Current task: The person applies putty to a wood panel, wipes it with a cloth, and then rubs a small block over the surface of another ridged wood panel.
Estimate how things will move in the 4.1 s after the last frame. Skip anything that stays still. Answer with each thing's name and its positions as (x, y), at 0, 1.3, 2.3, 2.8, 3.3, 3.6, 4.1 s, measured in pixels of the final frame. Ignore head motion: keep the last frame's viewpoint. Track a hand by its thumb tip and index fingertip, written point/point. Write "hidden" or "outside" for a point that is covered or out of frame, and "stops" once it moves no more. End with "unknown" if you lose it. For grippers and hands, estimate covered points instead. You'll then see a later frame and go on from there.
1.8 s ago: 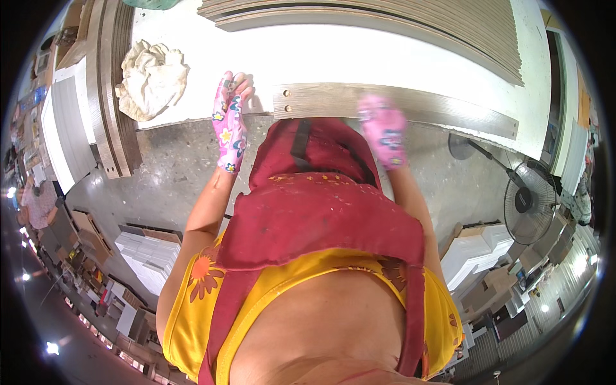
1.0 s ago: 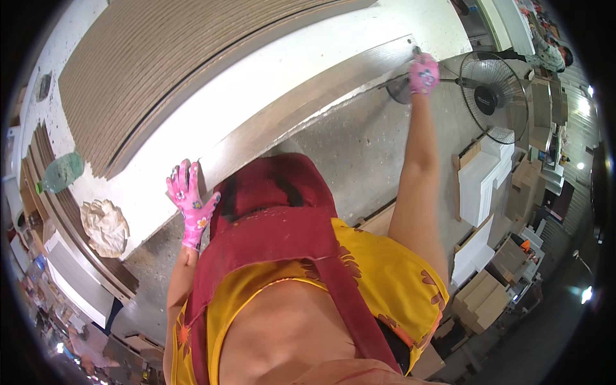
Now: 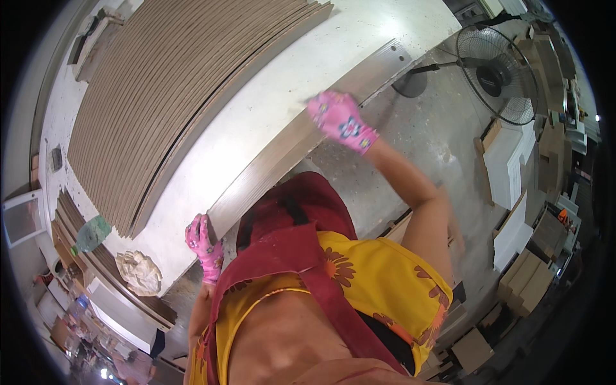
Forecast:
long wood-grain plank with drilled holes: (292, 142) (277, 122) (277, 125) (269, 133) (269, 133) (269, 133) (264, 136)
left hand: (209, 231)/(206, 216) (191, 221)/(187, 210) (192, 219)/(188, 206) (171, 233)/(160, 223) (179, 255)/(184, 237) (178, 277)/(177, 263) (174, 258)/(169, 245)
right hand: (318, 102)/(315, 99) (305, 77)/(305, 76) (310, 107)/(307, 104) (225, 223)/(222, 220) (207, 208)/(208, 209) (207, 208)/(208, 206) (220, 186)/(219, 186)

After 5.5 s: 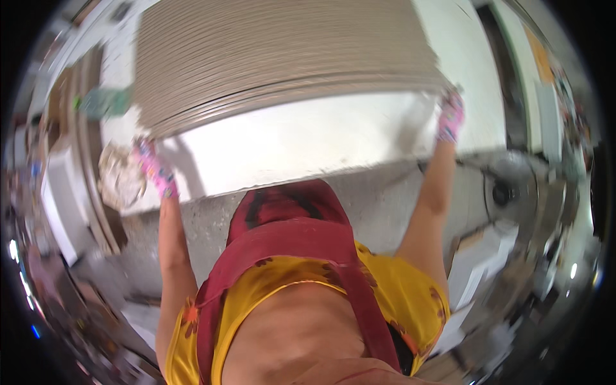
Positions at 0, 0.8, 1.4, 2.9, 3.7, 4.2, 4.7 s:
ridged stack of wood planks: (279, 43) (275, 42) (273, 49) (285, 32) (271, 37) stops
small metal scraper blade: hidden hidden hidden (440, 83) (302, 143) (302, 134) (339, 111)
left hand: (153, 137)/(146, 129) (126, 120)/(145, 98) (132, 124)/(146, 114) (224, 116)/(219, 75) (231, 111)/(226, 71) (247, 131)/(239, 108) (256, 138)/(240, 122)
right hand: (456, 102)/(457, 95) (461, 80)/(455, 74) (439, 83)/(438, 69) (437, 93)/(439, 93) (308, 151)/(309, 144) (310, 141)/(311, 134) (343, 116)/(344, 109)

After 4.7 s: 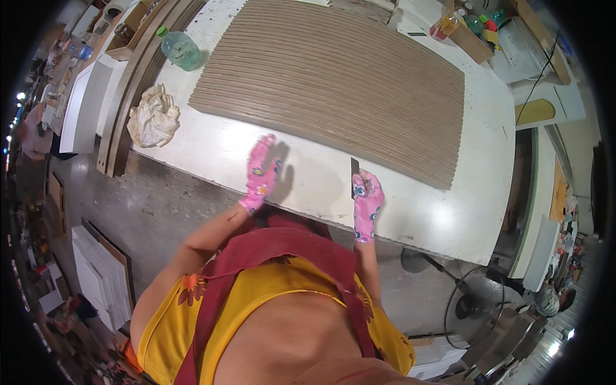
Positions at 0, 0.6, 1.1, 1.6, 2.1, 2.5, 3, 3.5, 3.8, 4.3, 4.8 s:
small metal scraper blade: (354, 170) (289, 90) (348, 54) (360, 56) (349, 57) (300, 122) (271, 129) (314, 159) (411, 181) (442, 183) (454, 187)
left hand: (276, 160)/(271, 140) (255, 106)/(255, 92) (260, 115)/(263, 102) (258, 116)/(263, 103) (261, 118)/(265, 105) (272, 128)/(273, 109) (269, 151)/(274, 143) (281, 170)/(290, 166) (257, 158)/(263, 155) (265, 144)/(274, 145) (272, 144)/(274, 144)
right hand: (355, 176)/(359, 170) (299, 94)/(300, 91) (358, 58)/(362, 54) (363, 60)/(364, 55) (353, 62)/(354, 57) (300, 119)/(301, 111) (275, 134)/(278, 125) (323, 155)/(320, 150) (408, 189)/(408, 186) (442, 193)/(443, 192) (452, 198)/(454, 194)

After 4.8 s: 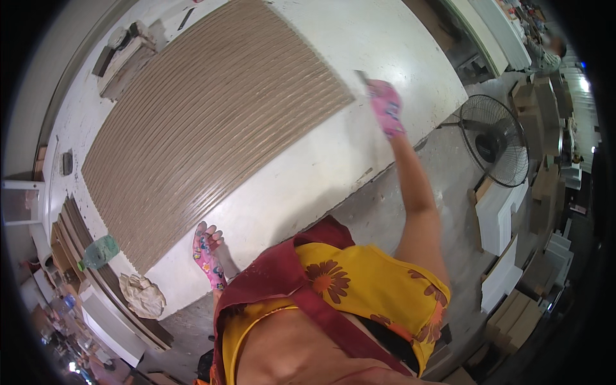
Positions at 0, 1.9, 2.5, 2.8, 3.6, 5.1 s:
ridged stack of wood planks: (207, 125) (207, 125) (207, 125) (207, 125) (207, 125) (192, 124)
small metal scraper blade: (362, 77) (371, 99) (352, 126) (431, 120) hidden (364, 85)
left hand: (202, 233)/(204, 230) (195, 224)/(196, 214) (197, 219)/(200, 209) (199, 217)/(203, 208) (189, 256)/(182, 250) (127, 151)/(111, 143)
right hand: (371, 87)/(369, 81) (380, 111)/(380, 109) (360, 137)/(358, 138) (426, 128)/(424, 127) (357, 83)/(361, 69) (170, 80)/(170, 56)

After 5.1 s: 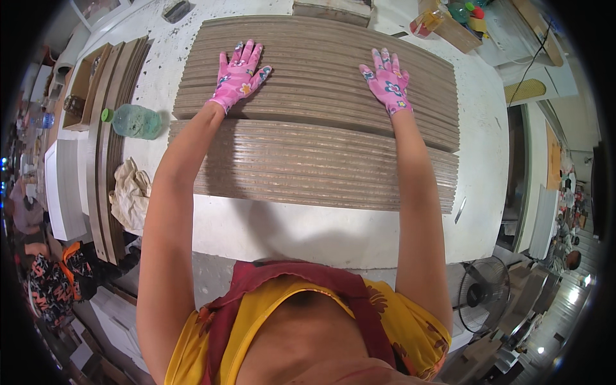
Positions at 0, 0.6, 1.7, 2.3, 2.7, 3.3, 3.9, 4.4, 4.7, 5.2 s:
ridged stack of wood planks: (318, 106) (323, 105) (316, 111) (319, 114) (313, 115) (313, 114) (326, 116) (321, 110) (315, 107) (315, 107)
left hand: (266, 70)/(258, 46) (270, 112)/(273, 82) (171, 158)/(160, 142) (184, 149)/(167, 135) (184, 141)/(166, 132) (158, 134)/(176, 126) (165, 136)/(175, 137) (228, 189)/(211, 144) (246, 196)/(237, 148) (250, 194)/(239, 145)
right hand: (362, 68)/(376, 51) (341, 136)/(353, 107) (452, 187)/(463, 179) (454, 190)/(453, 184) (456, 174)/(457, 169) (469, 174)/(454, 168) (455, 177)/(454, 170) (407, 162)/(426, 143) (347, 149)/(365, 125) unknown

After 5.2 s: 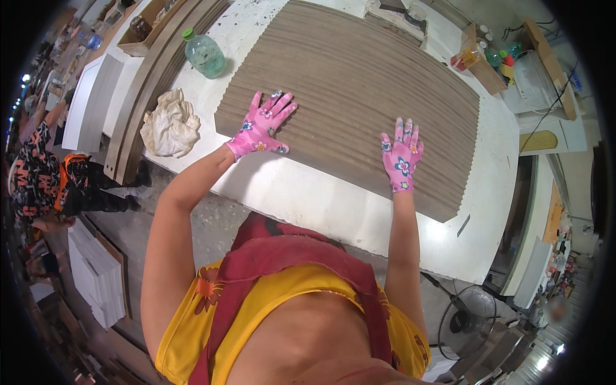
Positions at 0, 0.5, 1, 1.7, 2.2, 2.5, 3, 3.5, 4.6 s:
crumpled off-white cloth: (170, 124) (170, 124) (170, 124) (191, 136) (190, 137) (187, 138) (189, 140) (188, 137) (189, 143)
left hand: (289, 149)/(295, 103) (284, 145)/(282, 113) (199, 147)/(170, 138) (200, 143)/(192, 129) (200, 142)/(192, 125) (196, 142)/(188, 128) (194, 142)/(186, 130) (190, 142)/(181, 131) (177, 147)/(164, 137)

